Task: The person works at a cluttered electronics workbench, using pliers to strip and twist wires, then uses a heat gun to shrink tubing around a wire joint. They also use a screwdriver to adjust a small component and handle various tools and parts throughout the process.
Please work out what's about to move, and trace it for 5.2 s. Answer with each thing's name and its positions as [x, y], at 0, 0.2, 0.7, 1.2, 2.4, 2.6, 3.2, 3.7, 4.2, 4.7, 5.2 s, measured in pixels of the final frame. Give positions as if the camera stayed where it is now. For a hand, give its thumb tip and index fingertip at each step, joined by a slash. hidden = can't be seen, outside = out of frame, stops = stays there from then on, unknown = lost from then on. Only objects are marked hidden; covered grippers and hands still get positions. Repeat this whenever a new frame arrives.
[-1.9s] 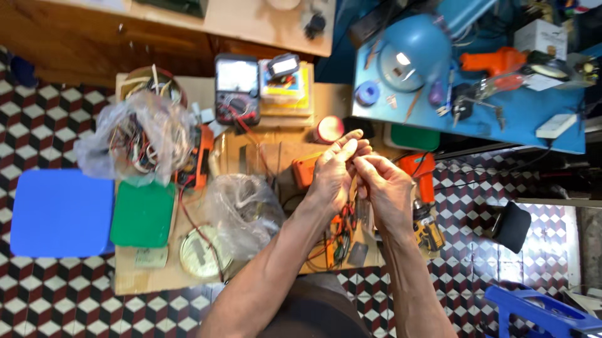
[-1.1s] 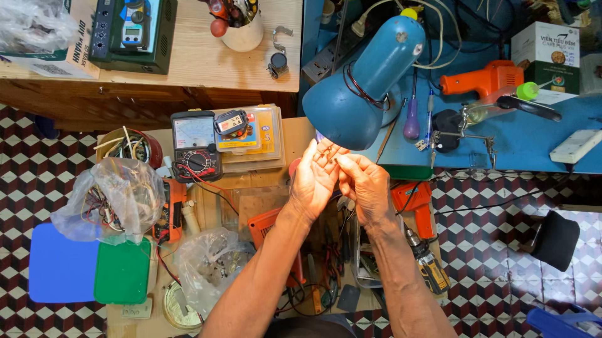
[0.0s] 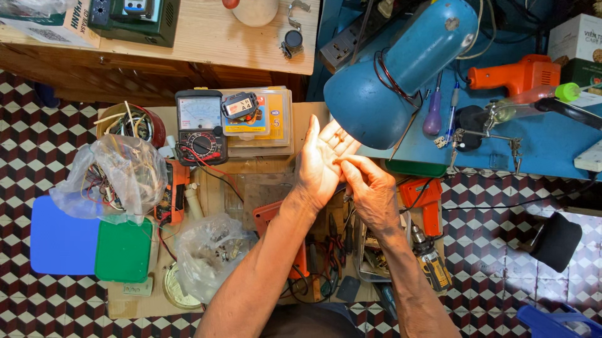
left hand: [310, 116]/[350, 111] [308, 115]/[352, 111] [308, 117]/[349, 114] [306, 117]/[345, 112] [309, 128]/[344, 127] [307, 127]/[342, 125] [319, 128]/[352, 128] [319, 124]/[359, 128] [327, 125]/[358, 126] [326, 122]/[357, 121] [323, 120]/[359, 119]
right hand: [345, 166]/[338, 161] [346, 167]/[338, 160] [361, 157]/[351, 157] [377, 157]/[355, 150] [399, 140]/[402, 140] [391, 131]/[393, 126] [355, 145]/[357, 134] [354, 142]/[358, 133] [365, 137]/[363, 137] [356, 148]/[354, 139] [355, 149]/[355, 139]

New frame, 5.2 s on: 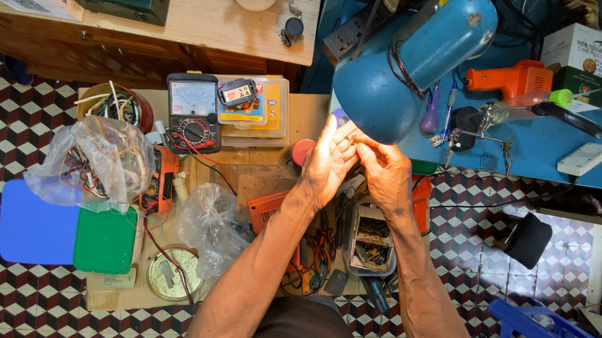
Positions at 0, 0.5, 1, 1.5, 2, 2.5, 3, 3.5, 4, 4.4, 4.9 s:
clear plastic bag of small parts: [211, 228] [211, 228] [211, 228] [211, 228] [218, 235] [223, 230] [205, 237] [221, 217] stops
left hand: [328, 117]/[363, 117] [327, 120]/[368, 122] [352, 138]/[370, 123] [259, 278]/[268, 263] [198, 258]/[202, 256] [224, 220]/[229, 220] [200, 243]/[210, 232] [196, 247]/[208, 241] [227, 272]/[241, 256] [314, 231]/[317, 222] [405, 153]/[401, 141]
right hand: [359, 147]/[359, 137] [355, 151]/[359, 141] [370, 154]/[371, 149] [306, 275]/[302, 266] [239, 320]/[238, 313] [228, 323]/[226, 317] [214, 287]/[210, 284] [217, 279]/[215, 274] [380, 203]/[375, 201] [428, 120]/[426, 121] [436, 124]/[437, 124]

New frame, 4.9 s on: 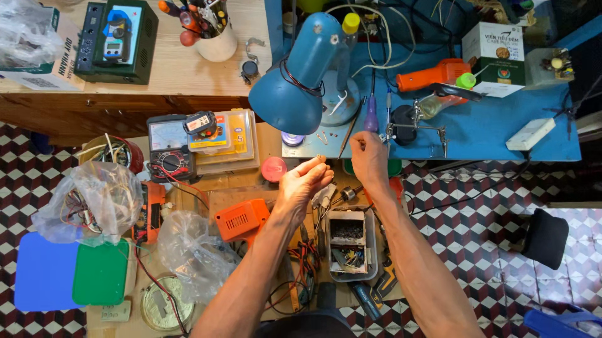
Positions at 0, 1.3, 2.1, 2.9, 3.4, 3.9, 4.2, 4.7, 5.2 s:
clear plastic bag of small parts: [195, 252] [186, 270] [182, 266] [179, 244] stops
bent copper wire soldering tip: [323, 137] [323, 137] [323, 137] [323, 137] hidden hidden hidden [280, 172] [276, 169]
left hand: [321, 166]/[323, 158] [190, 265]/[192, 262] [178, 267]/[184, 260] [296, 159]/[292, 148] [303, 138]/[311, 127] [316, 138]/[311, 138] [310, 149]/[313, 143] [277, 175]/[278, 178] [269, 163]/[276, 169]
right hand: [352, 140]/[355, 140] [306, 231]/[305, 228] [289, 234]/[288, 230] [305, 196]/[302, 195] [331, 193]/[329, 192] [338, 195]/[335, 193] [336, 199]/[334, 197] [296, 195]/[294, 196] [301, 194]/[299, 193]

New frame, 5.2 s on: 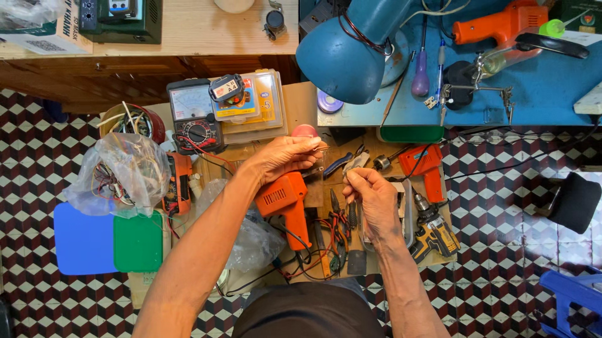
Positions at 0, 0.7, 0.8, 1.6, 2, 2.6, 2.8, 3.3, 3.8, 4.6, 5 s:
bent copper wire soldering tip: [321, 146] [325, 146] [326, 147] [337, 150] [337, 150] [333, 161] [334, 163] [333, 162] [329, 168] [339, 166] [348, 163]
left hand: [313, 140]/[320, 146] [316, 142]/[324, 144] [317, 144]/[323, 144] [333, 151]/[338, 147] [332, 151]/[335, 145] [326, 162]/[331, 156] [324, 168]/[329, 162] [325, 167]/[328, 163] [323, 168]/[331, 163] [333, 176]/[338, 169] [339, 164]/[348, 163]
right hand: [353, 175]/[349, 173] [346, 157]/[342, 155] [345, 157]/[341, 155] [339, 159]/[334, 159] [340, 159]/[336, 159] [350, 156]/[348, 156] [347, 154]/[345, 154] [340, 155]/[339, 154] [337, 168]/[334, 168] [342, 160]/[339, 162] [355, 156]/[353, 158]

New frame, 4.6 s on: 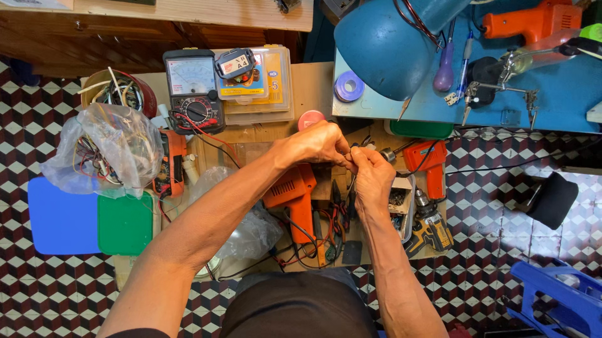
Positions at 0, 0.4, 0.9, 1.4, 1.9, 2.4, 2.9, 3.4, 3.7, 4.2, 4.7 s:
bent copper wire soldering tip: [352, 156] [362, 153] [357, 142] [355, 135] [353, 145] [359, 148] [358, 157] [355, 160] [352, 163] [350, 164] [347, 164]
left hand: [346, 165]/[350, 158] [353, 154]/[362, 153] [351, 142]/[355, 140] [349, 134]/[349, 141] [348, 141]/[347, 145] [360, 141]/[359, 148] [360, 150]/[358, 157] [359, 152]/[357, 161] [357, 155]/[353, 165] stops
right hand: [356, 149]/[352, 151] [370, 147]/[367, 148] [369, 143]/[367, 145] [366, 137]/[365, 136] [368, 147]/[366, 147] [368, 165]/[365, 163] [367, 165]/[362, 163] [363, 165]/[356, 162] [356, 167]/[351, 164] [349, 166]/[344, 165] [347, 164]/[345, 165]

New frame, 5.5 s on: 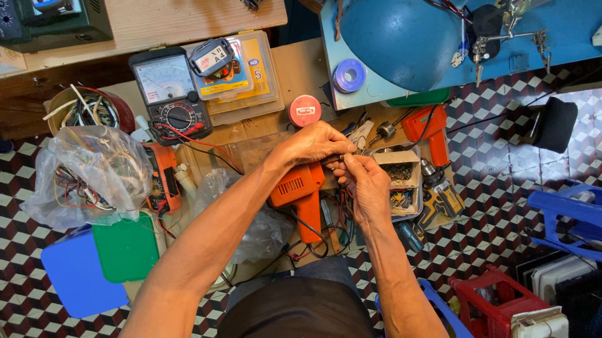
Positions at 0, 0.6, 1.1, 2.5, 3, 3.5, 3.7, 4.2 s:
small cardboard box of screws: [400, 182] [400, 182] [400, 182] [400, 182] [392, 169] [411, 169] [418, 189] [335, 205]
bent copper wire soldering tip: [346, 155] [347, 152] [344, 150] [344, 139] [356, 124] [297, 222] [289, 223] [326, 229]
left hand: [352, 146]/[350, 157] [351, 143]/[349, 153] [347, 144]/[337, 156] [339, 141]/[341, 136] [352, 122]/[353, 114] [284, 226]/[287, 215] [276, 228]/[280, 212] [316, 230]/[315, 217]
right hand: [351, 156]/[344, 159] [341, 162]/[345, 157] [340, 160]/[346, 158] [401, 68]/[401, 66] [371, 185]/[420, 166] [389, 176]/[448, 153] [396, 202]/[449, 175] [323, 227]/[361, 194]

